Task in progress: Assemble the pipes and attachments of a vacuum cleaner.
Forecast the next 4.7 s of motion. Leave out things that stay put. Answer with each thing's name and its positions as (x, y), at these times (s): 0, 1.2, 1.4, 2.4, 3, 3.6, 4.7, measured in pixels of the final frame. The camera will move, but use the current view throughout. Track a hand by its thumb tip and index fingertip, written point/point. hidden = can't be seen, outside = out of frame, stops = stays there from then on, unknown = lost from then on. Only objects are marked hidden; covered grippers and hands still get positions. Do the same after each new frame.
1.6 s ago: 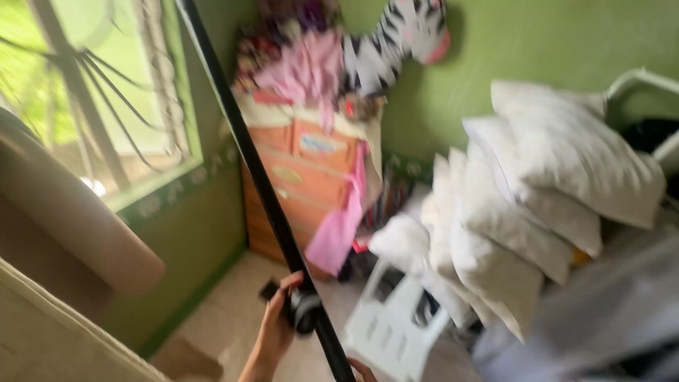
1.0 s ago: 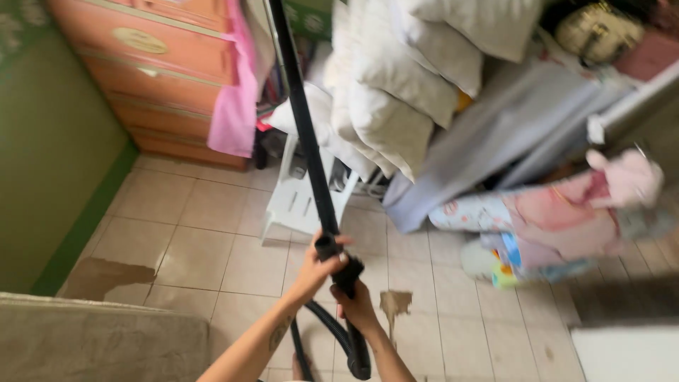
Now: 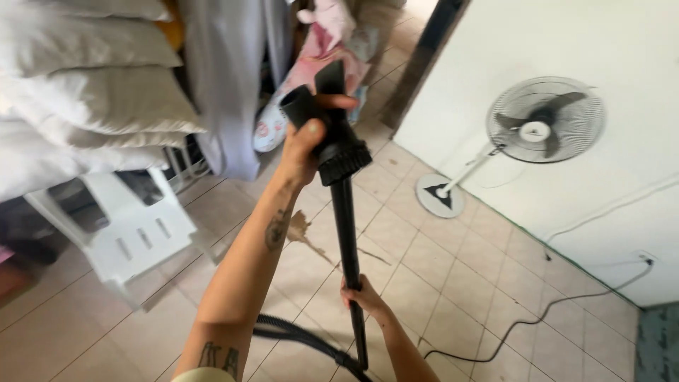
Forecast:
black vacuum pipe with hose: (346, 228) (367, 247) (348, 255) (278, 272) (261, 264) (292, 250) (276, 242)
round black brush attachment: (339, 154) (300, 163) (248, 207) (202, 258) (183, 222) stops
black crevice nozzle: (303, 108) (310, 140) (230, 207) (171, 261) (152, 240) (170, 254) (176, 238)
left hand: (314, 125)/(338, 96) (314, 142)/(314, 146) (232, 195)/(250, 204) (186, 271)/(171, 276) (182, 250)/(184, 264) (186, 280)/(176, 286) (225, 236)/(214, 230)
right hand: (341, 286)/(345, 288) (355, 254)/(357, 258) (333, 263)/(341, 264) (273, 283)/(282, 274) (258, 278)/(267, 272) (287, 261)/(296, 255) (278, 249)/(286, 246)

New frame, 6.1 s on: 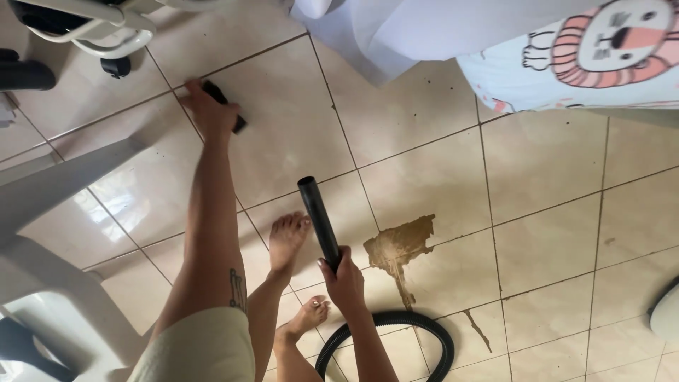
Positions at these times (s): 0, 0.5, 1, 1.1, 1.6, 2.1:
black vacuum pipe with hose: (324, 231) (348, 286) outside outside hidden hidden
round black brush attachment: (223, 106) (315, 172) outside hidden hidden hidden
left hand: (231, 105)/(198, 80) (331, 206)/(315, 154) unknown
right hand: (319, 260)/(335, 251) (340, 328)/(361, 317) outside outside outside unknown

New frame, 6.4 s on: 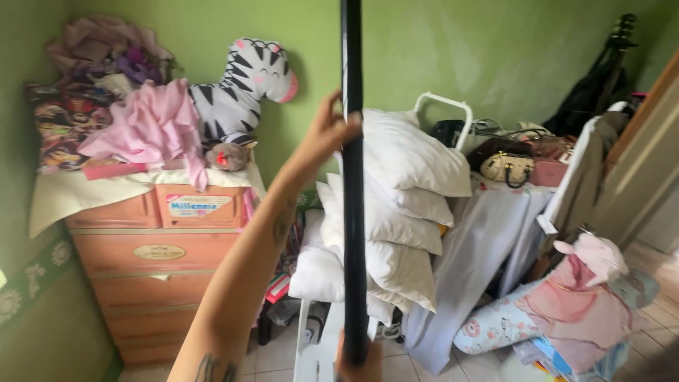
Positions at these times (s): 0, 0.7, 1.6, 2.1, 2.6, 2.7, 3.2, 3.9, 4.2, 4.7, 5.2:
black vacuum pipe with hose: (353, 180) (320, 96) (251, 33) (240, 17) (243, 10) (241, 9) (234, 15) (234, 18) (251, 21) (266, 18) (264, 17)
left hand: (352, 121)/(341, 96) (300, 192)/(296, 171) (230, 139)/(236, 129) (218, 140)/(224, 132) (227, 130)/(232, 121) (227, 130)/(231, 120) (228, 127)/(230, 116) (213, 126)/(216, 117) (213, 128)/(216, 119) (218, 134)/(221, 126) (209, 133)/(212, 125)
right hand: (341, 352)/(344, 342) (309, 213)/(313, 202) (246, 128)/(251, 122) (240, 112)/(248, 109) (242, 111)/(250, 107) (242, 111)/(249, 106) (235, 105)/(243, 101) (239, 112)/(249, 104) (247, 116)/(253, 110) (263, 110)/(272, 104) (261, 111)/(269, 105)

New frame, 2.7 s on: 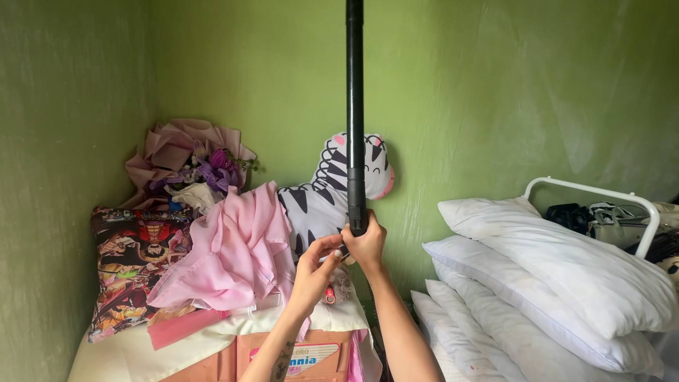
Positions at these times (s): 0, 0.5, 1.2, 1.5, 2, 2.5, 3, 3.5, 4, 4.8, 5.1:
black vacuum pipe with hose: (355, 111) (347, 118) (339, 120) (365, 124) (376, 118) (368, 117) (389, 123) (386, 121) (380, 120) (433, 131) (422, 131)
left hand: (339, 254)/(341, 239) (338, 249)/(338, 234) (318, 248)/(318, 235) (317, 251)/(318, 237) (322, 257)/(323, 244) (309, 256)/(310, 242) (327, 257)/(327, 244) (328, 259)/(329, 246) (312, 264)/(312, 252) (324, 268)/(324, 256) (325, 267)/(325, 257)
right hand: (347, 224)/(356, 218) (340, 218)/(349, 211) (337, 221)/(348, 211) (353, 230)/(360, 222) (368, 219)/(378, 211) (360, 218)/(368, 209) (375, 220)/(383, 213) (378, 217)/(387, 209) (371, 217)/(381, 209) (418, 223)/(428, 216) (410, 225)/(420, 218)

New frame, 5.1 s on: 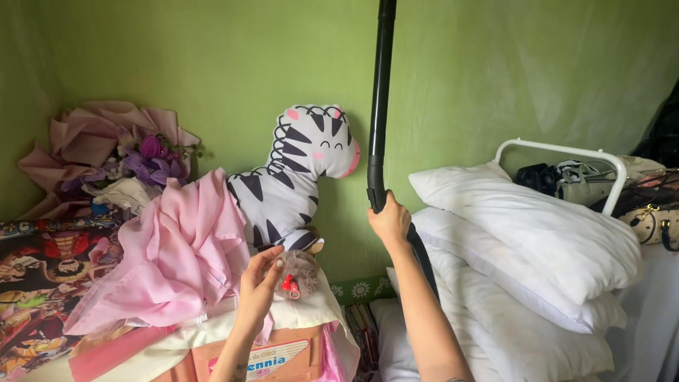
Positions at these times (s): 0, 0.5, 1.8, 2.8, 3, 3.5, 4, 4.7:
black vacuum pipe with hose: (380, 101) (394, 98) (334, 102) (296, 98) (291, 106) (287, 109) (345, 225) outside
left hand: (280, 264)/(281, 251) (290, 263)/(291, 249) (263, 282)/(263, 266) (225, 298)/(226, 282) (229, 293)/(229, 277) (228, 284)/(227, 265) (361, 283)/(340, 236) outside
right hand: (374, 206)/(385, 197) (384, 203)/(394, 196) (337, 208)/(347, 197) (308, 207)/(317, 194) (300, 218)/(307, 202) (291, 223)/(298, 213) (334, 377)/(341, 366) outside

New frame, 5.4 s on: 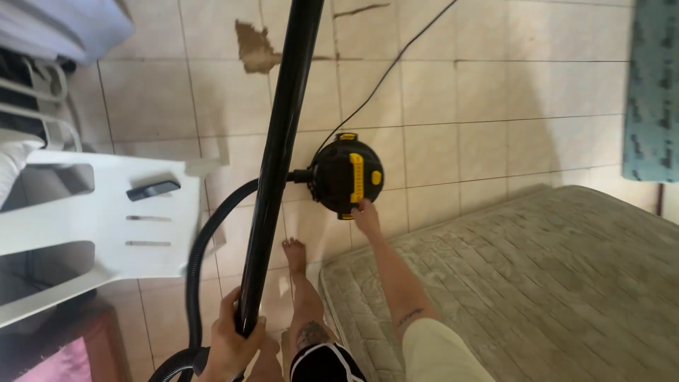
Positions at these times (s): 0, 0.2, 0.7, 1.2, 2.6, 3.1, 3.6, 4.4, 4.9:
black vacuum pipe with hose: (278, 159) (268, 171) (266, 188) (279, 206) (261, 212) (258, 200) (272, 174) (391, 118) (520, 98)
black and yellow vacuum canister: (347, 176) (347, 176) (364, 171) (371, 174) (371, 174) (363, 169) (372, 210) (327, 211) (339, 191)
left hand: (263, 319)/(242, 288) (264, 322)/(241, 295) (268, 317)/(252, 301) (276, 342)/(257, 323) (271, 342)/(251, 325) (251, 320)/(240, 303) (255, 295)/(242, 271) (343, 185)/(343, 146) (376, 180)/(388, 142)
right hand: (353, 208)/(361, 198) (358, 194)/(372, 181) (377, 188)/(387, 181) (338, 207)/(339, 205) (265, 203)/(269, 199) (360, 181)/(360, 172) (369, 226)/(385, 217) (337, 210)/(340, 203) (412, 163)/(395, 140)

